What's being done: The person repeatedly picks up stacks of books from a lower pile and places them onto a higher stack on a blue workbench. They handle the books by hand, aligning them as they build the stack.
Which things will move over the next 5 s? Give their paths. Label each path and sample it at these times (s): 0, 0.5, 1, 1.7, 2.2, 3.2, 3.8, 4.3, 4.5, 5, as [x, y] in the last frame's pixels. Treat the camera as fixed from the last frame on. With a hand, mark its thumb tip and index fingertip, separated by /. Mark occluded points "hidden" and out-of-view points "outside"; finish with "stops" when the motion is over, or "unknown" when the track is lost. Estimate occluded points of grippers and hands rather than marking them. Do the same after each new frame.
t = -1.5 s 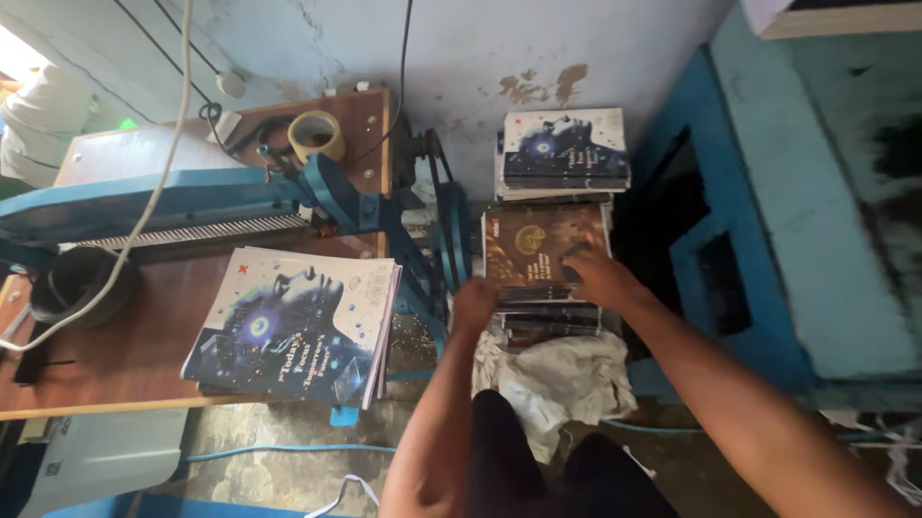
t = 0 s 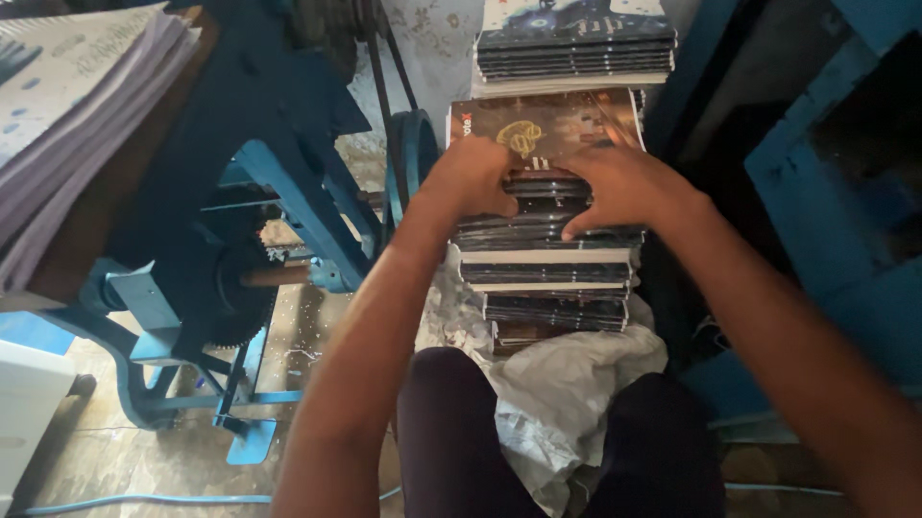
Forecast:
stack of brown notebooks: [547, 155] [545, 152] [548, 159] [557, 172] [552, 175] [534, 165] outside hidden hidden hidden
left hand: [507, 207]/[514, 177] [511, 197]/[516, 164] [501, 233]/[508, 156] [500, 233]/[508, 177] [429, 180]/[450, 216] [460, 194]/[476, 203] outside unknown
right hand: [569, 240]/[552, 160] [578, 227]/[564, 163] [581, 220]/[564, 164] [575, 229]/[560, 158] [566, 238]/[556, 179] [623, 177]/[616, 183] outside/[651, 56] unknown

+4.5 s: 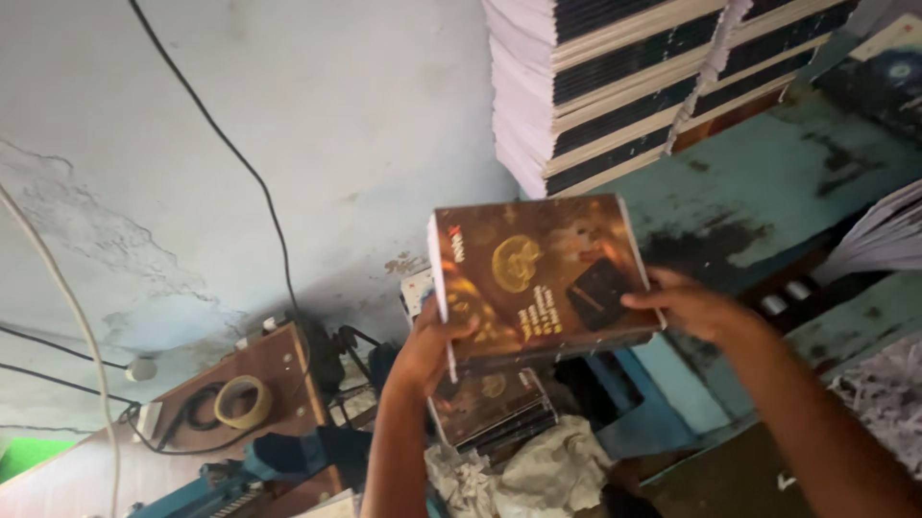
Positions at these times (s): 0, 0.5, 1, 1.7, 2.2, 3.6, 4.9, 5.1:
stack of brown notebooks: [545, 281] [675, 207] [677, 213] [665, 213] [670, 207] [638, 220] [647, 208] [644, 209]
left hand: [473, 324]/[469, 290] [606, 262]/[590, 232] [606, 247]/[584, 211] [601, 260]/[592, 229] [604, 249]/[599, 231] [583, 252]/[586, 245] [616, 262]/[611, 275] [607, 265]/[604, 272]
right hand: [626, 299]/[614, 276] [734, 230]/[733, 199] [724, 225]/[716, 201] [718, 218]/[718, 216] [722, 212]/[717, 204] [689, 194]/[666, 196] [689, 260]/[690, 261] [687, 261]/[684, 259]

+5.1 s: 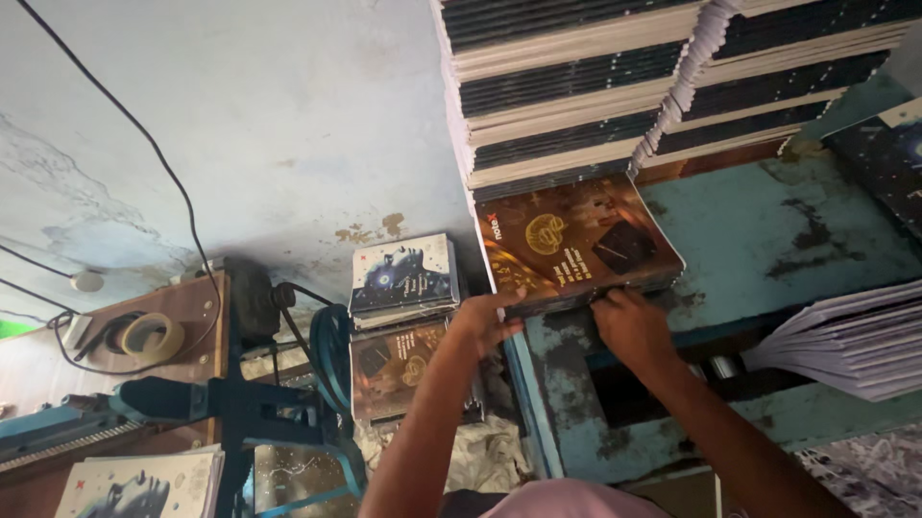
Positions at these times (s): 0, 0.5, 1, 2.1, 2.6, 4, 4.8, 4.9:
stack of brown notebooks: [575, 243] [574, 239] [579, 247] [582, 241] [582, 241] [586, 235] [609, 245] [609, 245]
left hand: [520, 292]/[520, 296] [540, 319]/[475, 276] [531, 324]/[513, 293] [519, 283]/[494, 264] [522, 284]/[517, 307] [524, 287]/[519, 305] [422, 334]/[426, 345] [405, 334]/[414, 338]
right hand: [599, 310]/[598, 308] [593, 304]/[601, 309] [560, 317]/[576, 313] [563, 322]/[571, 314] [555, 249]/[581, 205] [556, 258]/[576, 215] [514, 247]/[541, 210] [507, 249]/[534, 212]

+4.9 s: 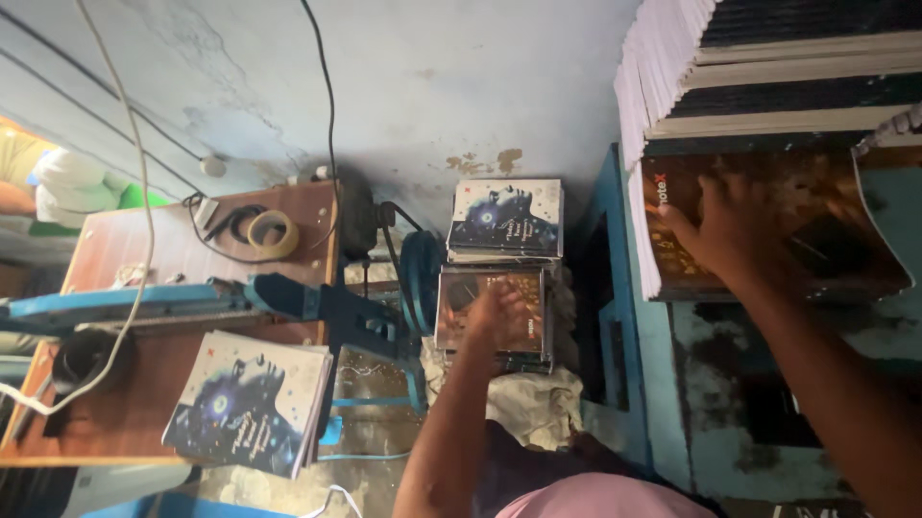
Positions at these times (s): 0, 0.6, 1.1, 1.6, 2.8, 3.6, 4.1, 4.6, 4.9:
stack of blue and white notebooks: [506, 220] [506, 220] [506, 220] [496, 218] [478, 232] [481, 260] [572, 253] [763, 185] [785, 177]
left hand: [499, 281]/[507, 287] [465, 258]/[472, 264] [449, 266]/[459, 269] [444, 285]/[455, 288] [414, 306]/[428, 311] [391, 271]/[417, 273] [491, 284]/[495, 260] [665, 233]/[646, 185] [695, 220]/[679, 179]
right hand: [662, 215]/[704, 177] [532, 235]/[539, 227] [554, 233]/[568, 260] [535, 226]/[541, 236] [515, 238]/[519, 241] [549, 276]/[547, 269] [694, 296]/[674, 246] [854, 252]/[853, 189] [856, 235]/[855, 185]

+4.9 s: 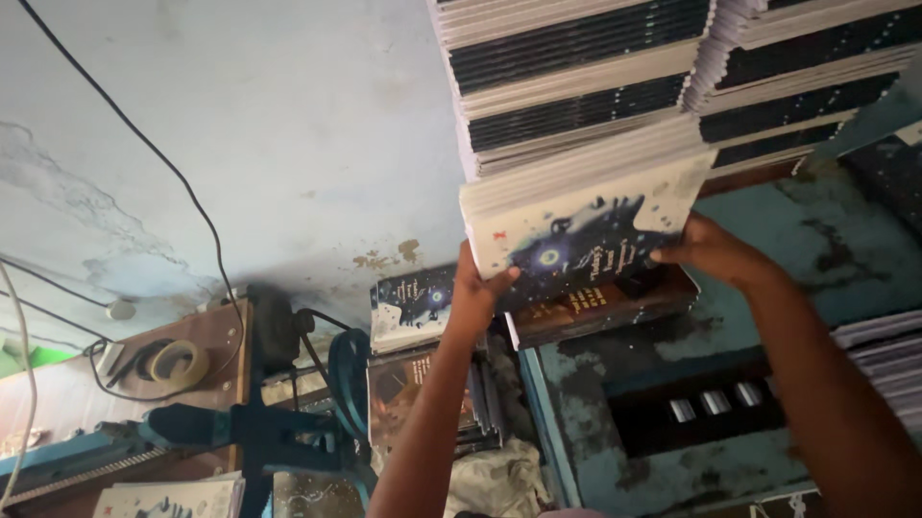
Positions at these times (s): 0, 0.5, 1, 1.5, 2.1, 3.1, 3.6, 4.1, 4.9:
stack of blue and white notebooks: [583, 223] [593, 236] [596, 235] [597, 233] [584, 238] [586, 228] [587, 187] [618, 188] [646, 236]
left hand: [515, 271]/[495, 241] [527, 280]/[500, 243] [534, 269]/[506, 250] [532, 267]/[507, 248] [530, 268]/[505, 248] [519, 271]/[473, 235] [477, 221]/[521, 219] [527, 128]/[526, 177] [535, 243]/[538, 254]
right hand: [655, 258]/[645, 218] [667, 251]/[658, 221] [660, 248]/[655, 221] [689, 174]/[683, 135] [591, 237]/[559, 167] [598, 230]/[575, 186] [636, 197]/[632, 158] [646, 217]/[653, 185] [675, 247]/[674, 244]

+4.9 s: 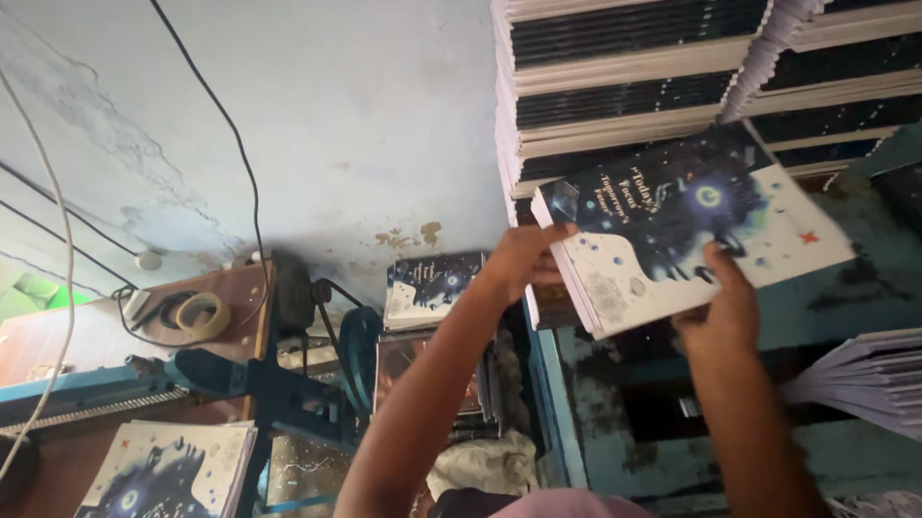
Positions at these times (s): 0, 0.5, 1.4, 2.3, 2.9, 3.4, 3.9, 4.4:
stack of blue and white notebooks: [684, 230] [648, 240] [631, 248] [620, 249] [629, 247] [623, 243] [622, 247] [619, 260]
left hand: [570, 229]/[570, 242] [546, 228]/[543, 239] [534, 233]/[537, 236] [505, 221]/[501, 216] [555, 258]/[538, 231] [546, 258]/[533, 232] stops
right hand: [709, 246]/[707, 244] [662, 255]/[662, 259] [644, 267]/[635, 265] [626, 300]/[627, 320] [622, 310]/[625, 331] [580, 252]/[606, 196] [583, 260]/[608, 205] [584, 261]/[608, 206]

